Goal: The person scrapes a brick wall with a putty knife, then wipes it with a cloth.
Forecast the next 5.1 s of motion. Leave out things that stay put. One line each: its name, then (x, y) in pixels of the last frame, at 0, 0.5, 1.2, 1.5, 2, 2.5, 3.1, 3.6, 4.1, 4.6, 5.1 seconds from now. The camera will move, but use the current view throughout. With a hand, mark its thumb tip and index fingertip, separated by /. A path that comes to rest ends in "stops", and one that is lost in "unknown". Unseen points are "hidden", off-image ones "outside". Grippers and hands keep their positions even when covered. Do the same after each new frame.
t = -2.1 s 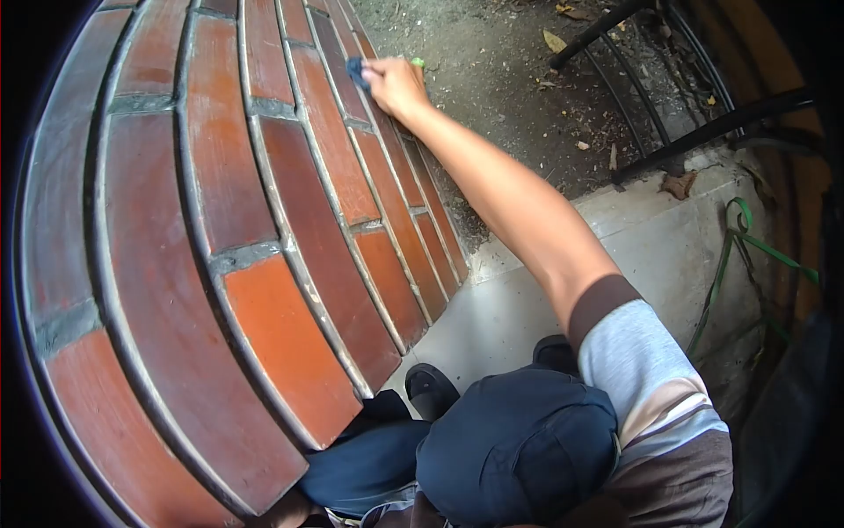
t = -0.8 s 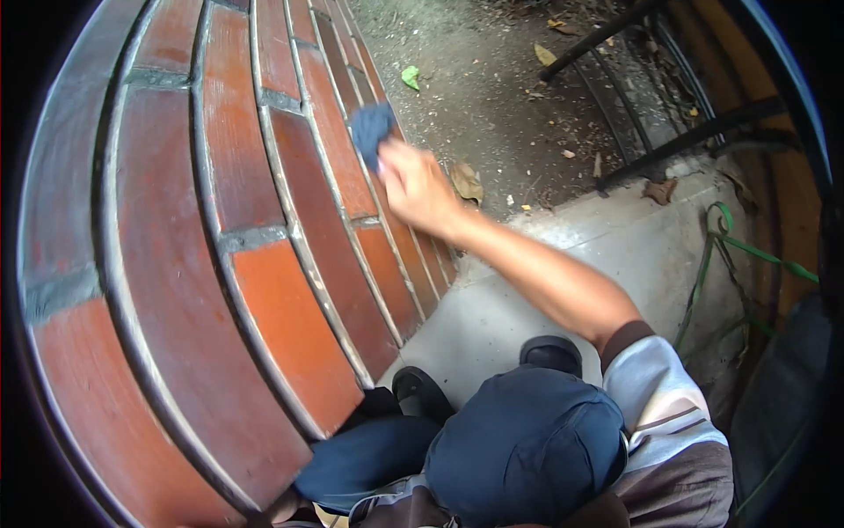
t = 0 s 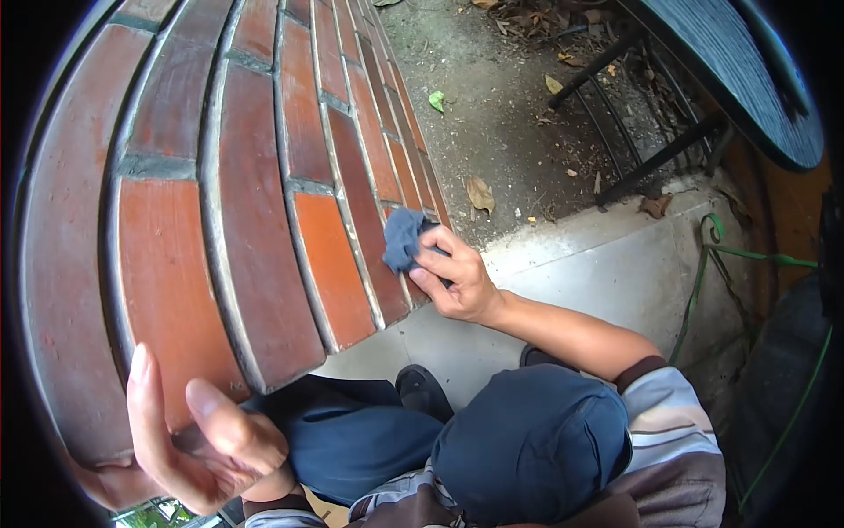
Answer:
dark blue cloth: (405, 240) (352, 44) (331, 62) (331, 22) (386, 225) (298, 27) (427, 303) (495, 335) (497, 368) stops
left hand: (183, 401)/(131, 362) (159, 394)/(138, 363) (174, 401)/(146, 373) (163, 391)/(136, 363) (165, 391)/(135, 362) (167, 390)/(125, 331) (218, 501)/outside outside unknown
right hand: (413, 271)/(410, 258) (350, 57)/(351, 50) (325, 86)/(322, 73) (309, 3)/(315, 10) (385, 289)/(370, 260) (285, 64)/(289, 60) (450, 328)/(427, 316) (522, 335)/(499, 321) (516, 357)/(500, 358) (522, 362)/(505, 357) (520, 355)/(506, 352)

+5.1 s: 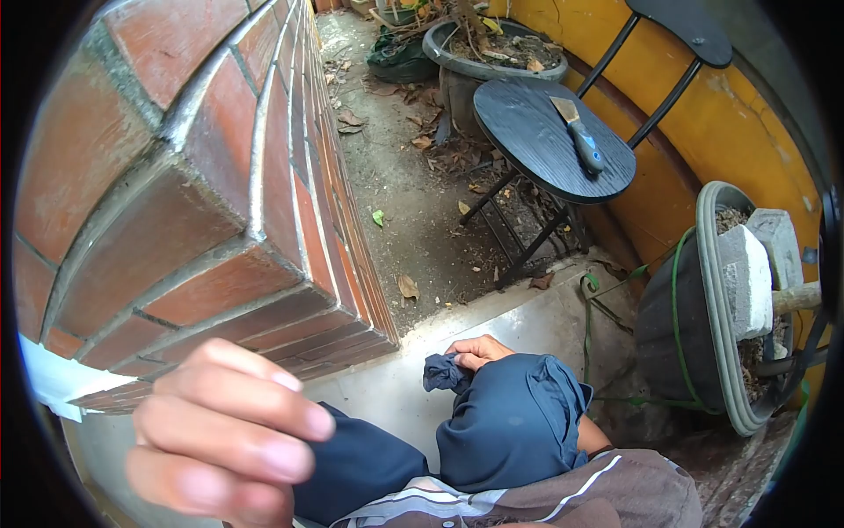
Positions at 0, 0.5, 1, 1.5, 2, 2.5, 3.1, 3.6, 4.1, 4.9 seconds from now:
dark blue cloth: (444, 372) (443, 373) (445, 375) (446, 375) hidden hidden (447, 327) (455, 332) stops
right hand: (459, 361)/(448, 365) (459, 362)/(446, 367) (458, 361)/(447, 364) (459, 362)/(448, 364) (456, 358)/(445, 362) (456, 354)/(443, 359) (466, 326)/(451, 321) (468, 321)/(455, 317) stops

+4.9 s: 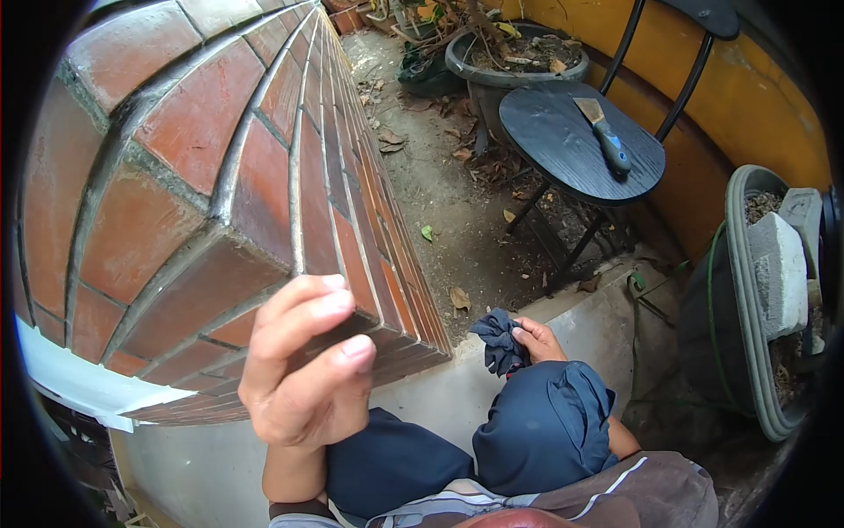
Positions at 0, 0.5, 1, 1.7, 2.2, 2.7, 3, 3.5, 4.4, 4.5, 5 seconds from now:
dark blue cloth: (501, 341) (498, 340) (500, 342) (498, 342) (505, 333) (389, 273) (428, 298) (392, 231) (450, 332) (443, 307) (446, 328)
left hand: (381, 349)/(367, 336) (390, 349)/(375, 341) (422, 376)/(388, 368) (413, 339)/(403, 332) (361, 347)/(330, 348) (340, 256)/(281, 215) (332, 255)/(270, 222) (323, 266)/(246, 234) (301, 271)/(262, 270) (312, 262)/(279, 277) (291, 262)/(268, 277)
right hand: (514, 329)/(501, 326) (512, 330)/(499, 327) (511, 331)/(498, 325) (511, 332)/(500, 331) (515, 326)/(502, 317) (412, 317)/(395, 286) (424, 310)/(416, 287) (395, 250)/(386, 227) (448, 349)/(446, 336) (441, 324)/(438, 313) (445, 340)/(446, 330)

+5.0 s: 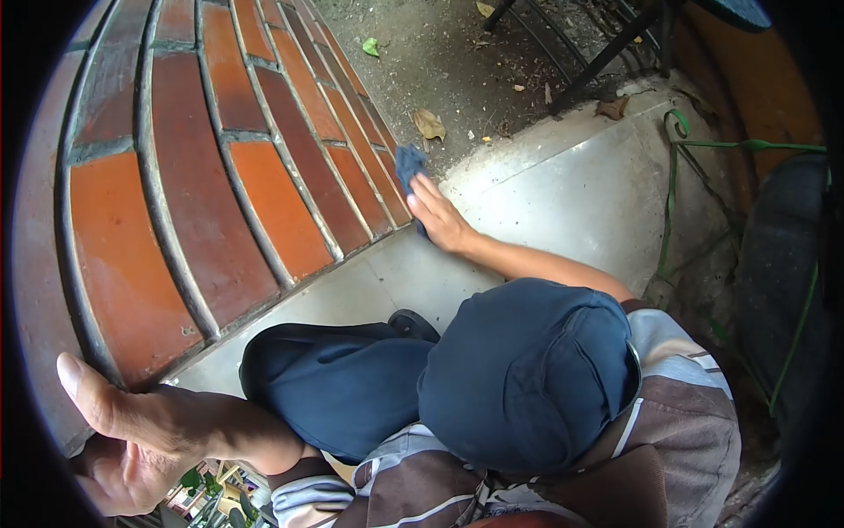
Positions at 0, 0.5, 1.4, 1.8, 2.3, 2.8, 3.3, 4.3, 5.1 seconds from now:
dark blue cloth: (411, 178) (386, 206) (409, 196) (405, 218) (400, 255) (396, 272) (412, 263) (366, 194) (458, 311)
right hand: (411, 199)/(413, 178) (405, 248)/(381, 207) (414, 233)/(413, 205) (382, 246)/(370, 214) (381, 243)/(371, 212) (370, 258)/(400, 240) (364, 258)/(378, 209) (368, 251)/(392, 219) (443, 324)/(446, 309)

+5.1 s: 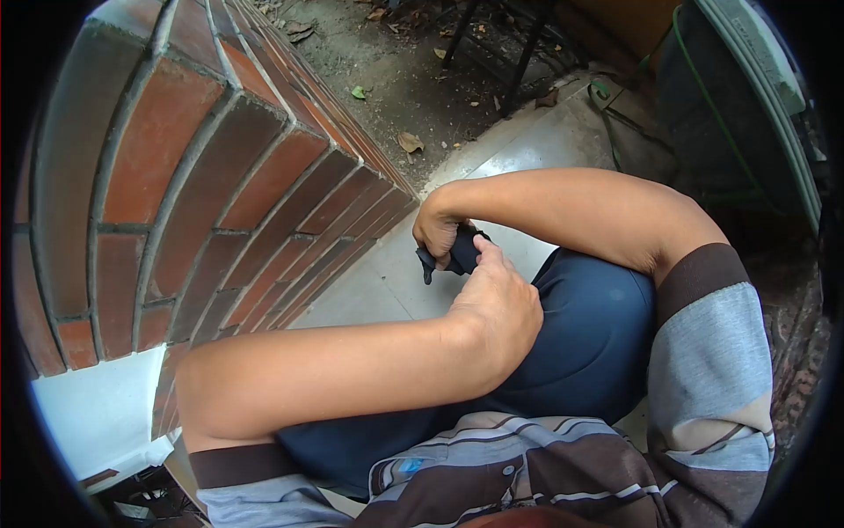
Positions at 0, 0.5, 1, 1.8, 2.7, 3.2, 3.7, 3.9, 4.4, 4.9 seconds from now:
dark blue cloth: (456, 251) (443, 261) (444, 279) (529, 286) (439, 292) (450, 300) (453, 327) (454, 340) (452, 298) (444, 230)
left hand: (492, 313)/(491, 292) (461, 335)/(479, 313) (504, 377)/(527, 367) (544, 408)/(563, 399) (496, 392)/(505, 382) (476, 386)/(492, 380) (464, 422)/(478, 419) (466, 442)/(478, 439) (448, 423)/(461, 420) (380, 426)/(398, 420)
right hand: (445, 261)/(445, 256) (435, 275)/(426, 264) (443, 310)/(452, 283) (552, 308)/(549, 295) (444, 287)/(440, 282) (441, 297)/(438, 293) (421, 339)/(431, 329) (457, 358)/(472, 356) (434, 285)/(455, 271) (451, 231)/(458, 217)

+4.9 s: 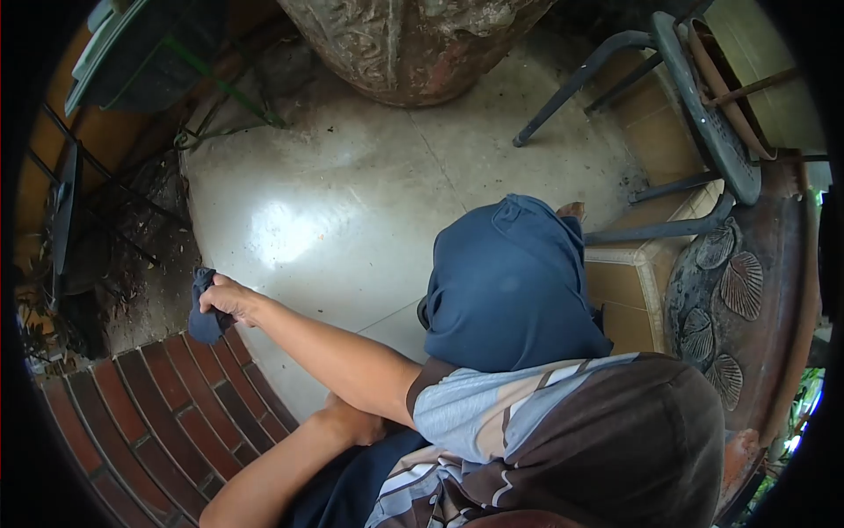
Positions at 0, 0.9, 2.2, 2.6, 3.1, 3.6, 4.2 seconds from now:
dark blue cloth: (206, 306) (185, 301) (235, 350) (253, 366) (205, 316) (167, 318) (136, 356)
left hand: (379, 424)/(391, 400) (354, 449)/(341, 402) (308, 419)/(299, 370) (313, 420)/(315, 376) (314, 430)/(304, 386) (306, 427)/(294, 385) (319, 436)/(307, 391)
right hand: (196, 301)/(206, 292) (176, 300)/(183, 286) (233, 355)/(237, 345) (256, 379)/(259, 379) (206, 327)/(209, 319) (173, 335)/(169, 323) (149, 384)/(138, 366)

